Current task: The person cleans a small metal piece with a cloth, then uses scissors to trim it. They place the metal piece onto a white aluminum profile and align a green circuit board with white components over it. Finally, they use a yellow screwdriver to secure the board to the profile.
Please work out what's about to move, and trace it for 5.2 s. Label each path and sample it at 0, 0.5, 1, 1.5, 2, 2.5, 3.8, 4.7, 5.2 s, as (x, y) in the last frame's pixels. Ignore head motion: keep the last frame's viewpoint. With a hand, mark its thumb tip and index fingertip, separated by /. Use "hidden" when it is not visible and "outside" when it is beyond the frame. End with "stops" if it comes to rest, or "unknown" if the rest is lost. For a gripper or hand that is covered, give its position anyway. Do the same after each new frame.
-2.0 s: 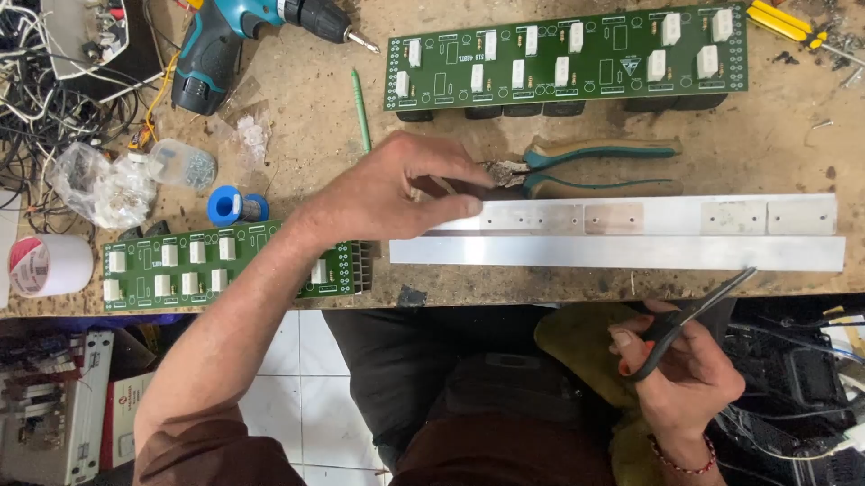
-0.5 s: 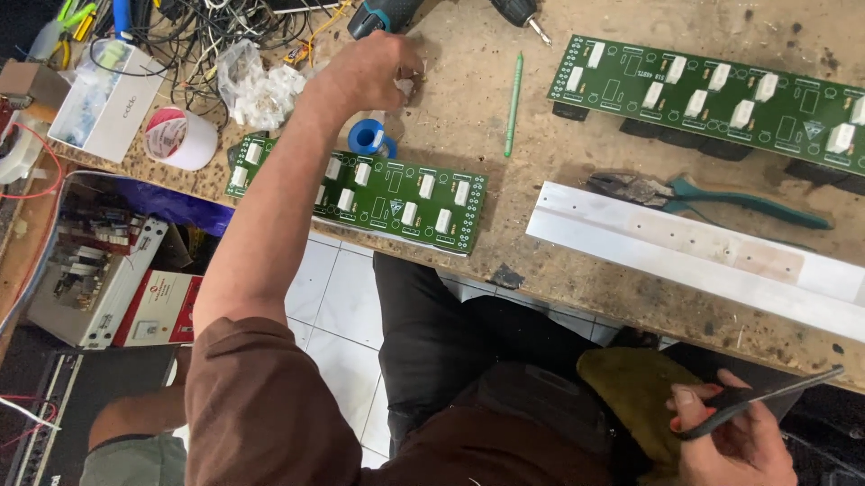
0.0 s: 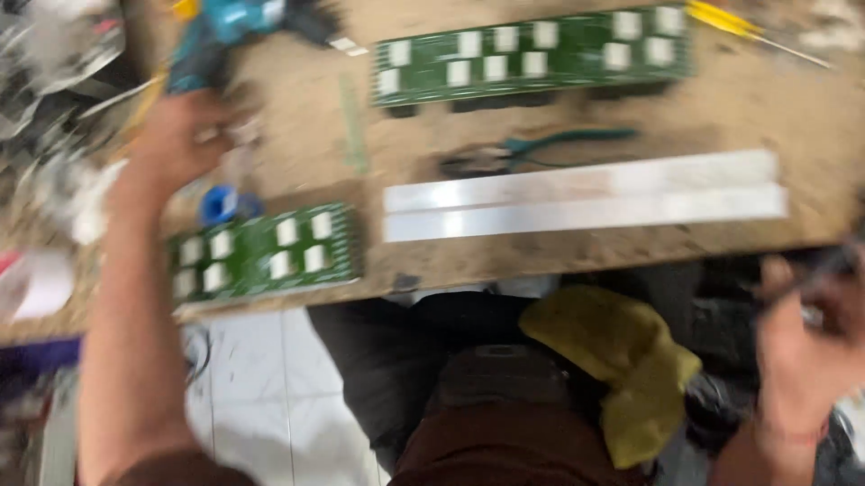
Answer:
black and orange scissors: (824, 273) (812, 234) (796, 182) (796, 182) (796, 182) hidden hidden hidden hidden
small shiny translucent sheet: (243, 132) (356, 218) (500, 286) (569, 306) (572, 333) (586, 329) (623, 344) (593, 351) (599, 339)
olive yellow cloth: (622, 358) (622, 358) (622, 358) (622, 358) (622, 358) (621, 372) (638, 373) (628, 366) (628, 368)
left hand: (244, 140)/(245, 121) (356, 212)/(352, 190) (483, 279)/(485, 262) (547, 306)/(555, 283) (558, 326)/(572, 308) (574, 334)/(576, 318) (613, 348)/(608, 327) (578, 354)/(583, 346) (592, 347)/(599, 334)

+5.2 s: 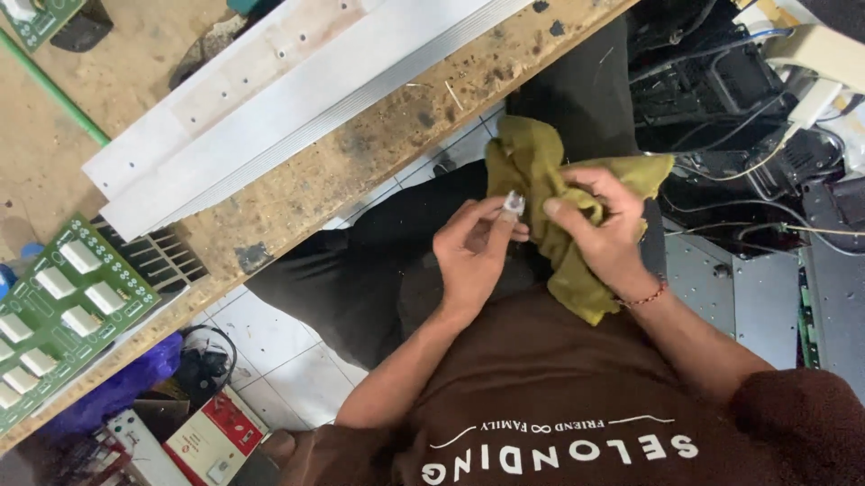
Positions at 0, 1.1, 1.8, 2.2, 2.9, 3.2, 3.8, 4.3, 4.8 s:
small shiny translucent sheet: (514, 204) (491, 200) (521, 211) (513, 191) (500, 195) (508, 184) (512, 206) (518, 199) (512, 218)
olive yellow cloth: (568, 209) (566, 209) (567, 222) (569, 203) (565, 188) (563, 190) (573, 203) (577, 212) (571, 204)
left hand: (510, 215)/(511, 198) (496, 214)/(492, 206) (512, 205)/(512, 196) (512, 200)/(507, 192) (497, 206)/(502, 203) (499, 197)/(499, 187) (503, 208)/(507, 202) (506, 220)/(513, 211) (503, 222)/(516, 222)
right hand: (555, 198)/(566, 174) (570, 182)/(587, 151) (538, 183)/(552, 147) (536, 191)/(544, 154) (571, 163)/(585, 140) (571, 176)/(577, 168) (534, 187)/(547, 165) (593, 177)/(594, 153) (587, 181)/(586, 163)

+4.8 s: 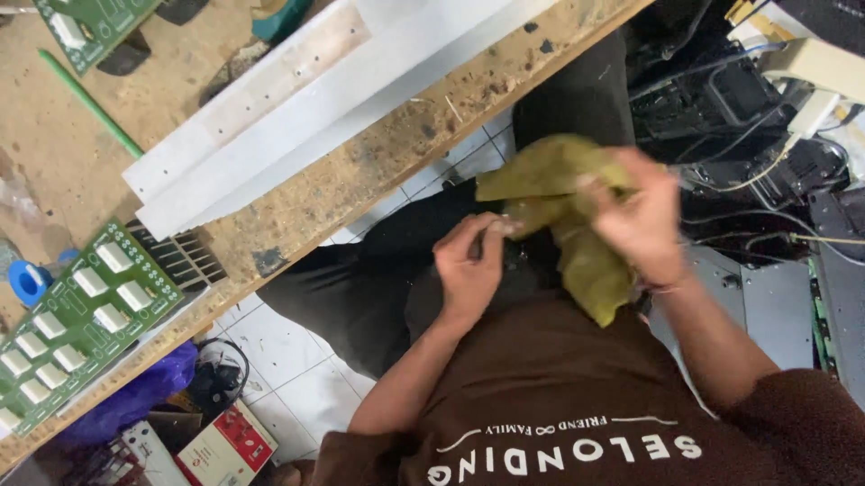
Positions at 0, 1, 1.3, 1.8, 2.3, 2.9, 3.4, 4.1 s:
black and orange scissors: hidden outside outside (536, 77) (425, 247) (186, 319) (266, 382) (260, 385)
small shiny translucent sheet: (511, 220) (514, 222) (424, 213) (329, 256) (287, 258) (357, 249) (275, 271) (279, 274)
left hand: (502, 224)/(515, 224) (493, 213)/(505, 203) (416, 227)/(411, 202) (327, 269)/(322, 249) (283, 275)/(272, 253) (354, 269)/(337, 248) (283, 280)/(268, 262) (290, 282)/(270, 259)
right hand: (584, 186)/(583, 169) (526, 214)/(514, 210) outside unknown

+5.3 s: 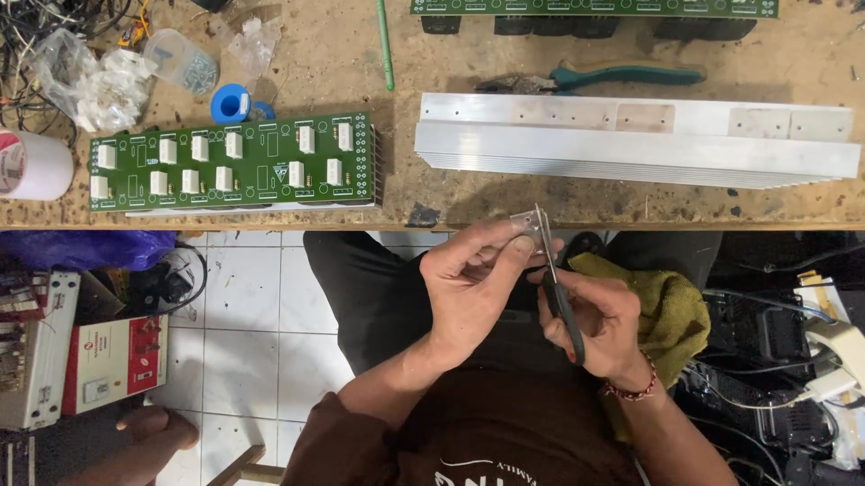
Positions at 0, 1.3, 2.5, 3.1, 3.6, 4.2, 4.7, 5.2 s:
black and orange scissors: (556, 281) (548, 283) (589, 224) (599, 214) (618, 209) (604, 227) (543, 285) (547, 278)
small shiny translucent sheet: (527, 228) (531, 241) (537, 257) (525, 238) (536, 244) (534, 229) (505, 229) (509, 232)
left hand: (536, 241)/(533, 217) (537, 253)/(537, 235) (516, 256)/(519, 226) (516, 244)/(512, 212) (517, 238)/(530, 197) (513, 234)/(507, 206) (504, 230)/(500, 203) (506, 233)/(500, 210)
right hand: (531, 320)/(534, 274) (525, 313)/(536, 275) (556, 267)/(569, 216) (543, 248)/(568, 205) (554, 233)/(585, 197) (541, 254)/(570, 222) (517, 326)/(519, 285) (518, 312)/(527, 268)

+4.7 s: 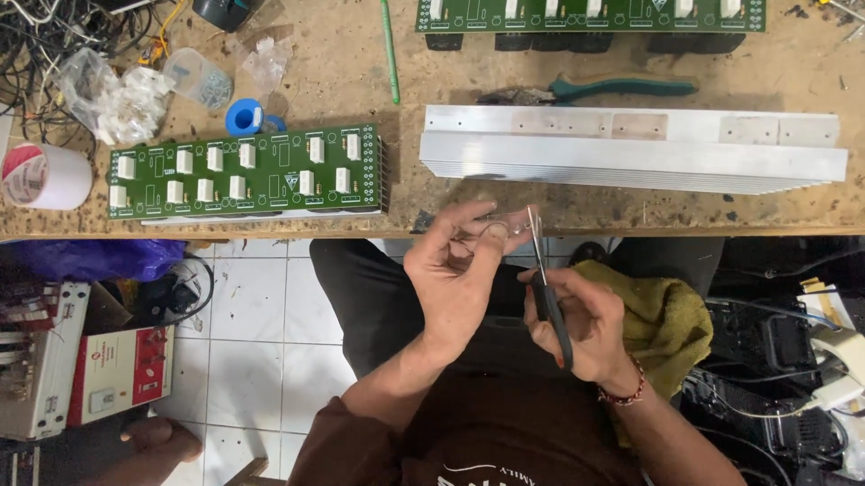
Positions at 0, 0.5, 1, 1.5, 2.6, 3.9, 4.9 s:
black and orange scissors: (545, 283) (548, 276) (546, 274) (548, 277) (596, 236) (532, 276) (517, 280)
small shiny translucent sheet: (507, 228) (515, 234) (514, 234) (513, 237) (543, 253) (448, 138) (457, 147)
left hand: (505, 229)/(502, 203) (508, 232)/(502, 210) (503, 235)/(499, 211) (507, 237)/(501, 211) (521, 250)/(528, 235) (432, 94)/(441, 78) (428, 107)/(439, 90)
right hand: (520, 323)/(521, 284) (521, 310)/(528, 268) (516, 310)/(527, 268) (518, 311)/(528, 276) (545, 255)/(569, 223) (508, 315)/(521, 274) (500, 311)/(508, 278)

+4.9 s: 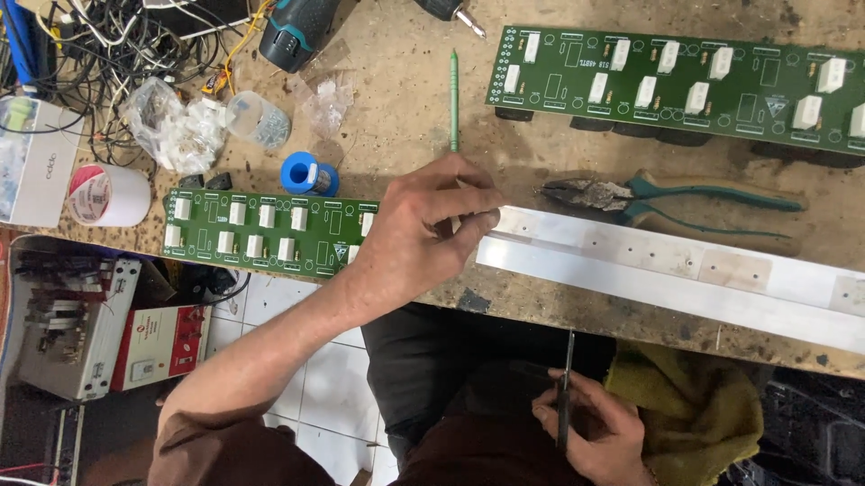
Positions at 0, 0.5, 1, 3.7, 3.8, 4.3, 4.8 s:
black and orange scissors: (565, 394) (565, 394) (564, 392) outside stops
olive yellow cloth: (689, 405) (689, 405) (689, 405) (689, 405) (689, 405) (663, 413) (697, 440)
left hand: (496, 218)/(511, 207) (489, 218)/(510, 214) (489, 231)/(507, 214) (411, 301)/(408, 293) (409, 300)/(407, 293) (414, 300)/(410, 291) (438, 336)/(445, 322)
right hand: (539, 408)/(552, 372) (539, 408)/(553, 370) (538, 406)/(552, 369) outside/(863, 403) (733, 403)/(753, 388) (646, 430)/(654, 418) (740, 457)/(734, 432)

